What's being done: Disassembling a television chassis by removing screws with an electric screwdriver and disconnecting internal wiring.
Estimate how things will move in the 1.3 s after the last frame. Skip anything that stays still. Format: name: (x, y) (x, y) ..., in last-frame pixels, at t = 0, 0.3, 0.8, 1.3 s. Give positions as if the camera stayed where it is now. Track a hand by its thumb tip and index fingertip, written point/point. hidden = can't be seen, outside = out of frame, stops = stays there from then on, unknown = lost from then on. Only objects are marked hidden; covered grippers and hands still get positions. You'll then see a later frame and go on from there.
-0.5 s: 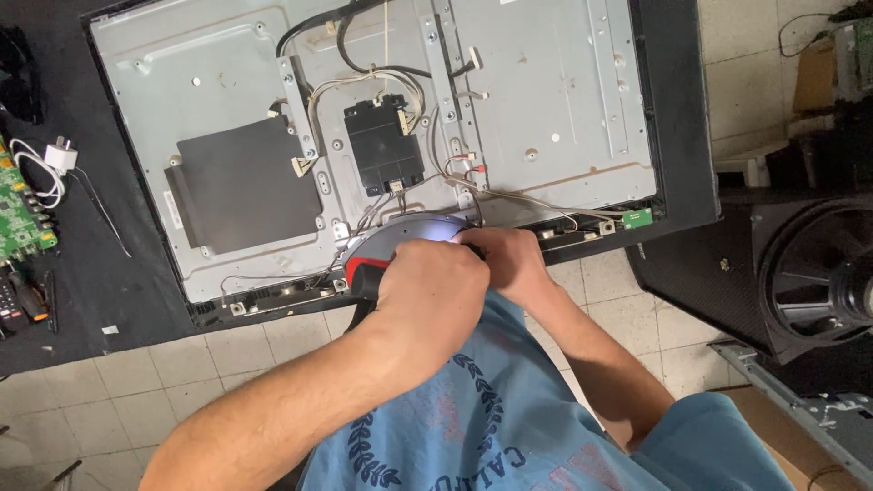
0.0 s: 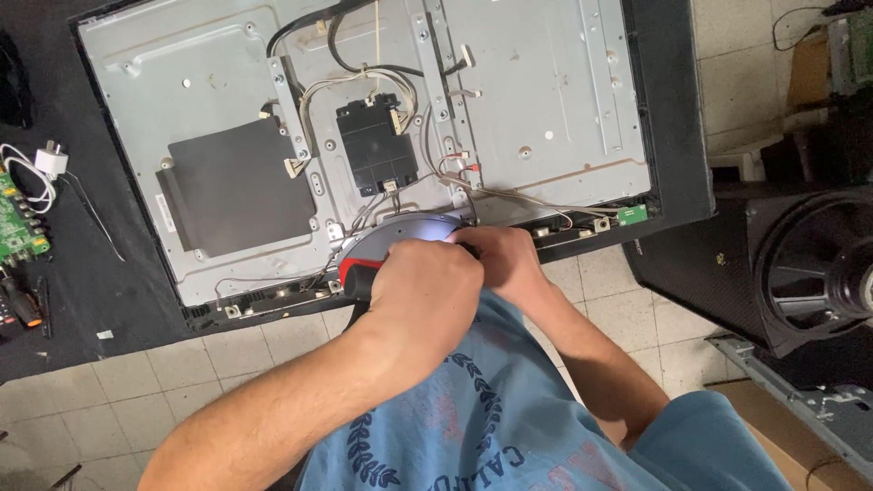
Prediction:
red and black electric screwdriver: (364, 277) (364, 277) (354, 275) (310, 283)
left hand: (440, 265)/(436, 292) (438, 264)/(436, 294) (433, 268)/(431, 291) (316, 312)/(307, 281)

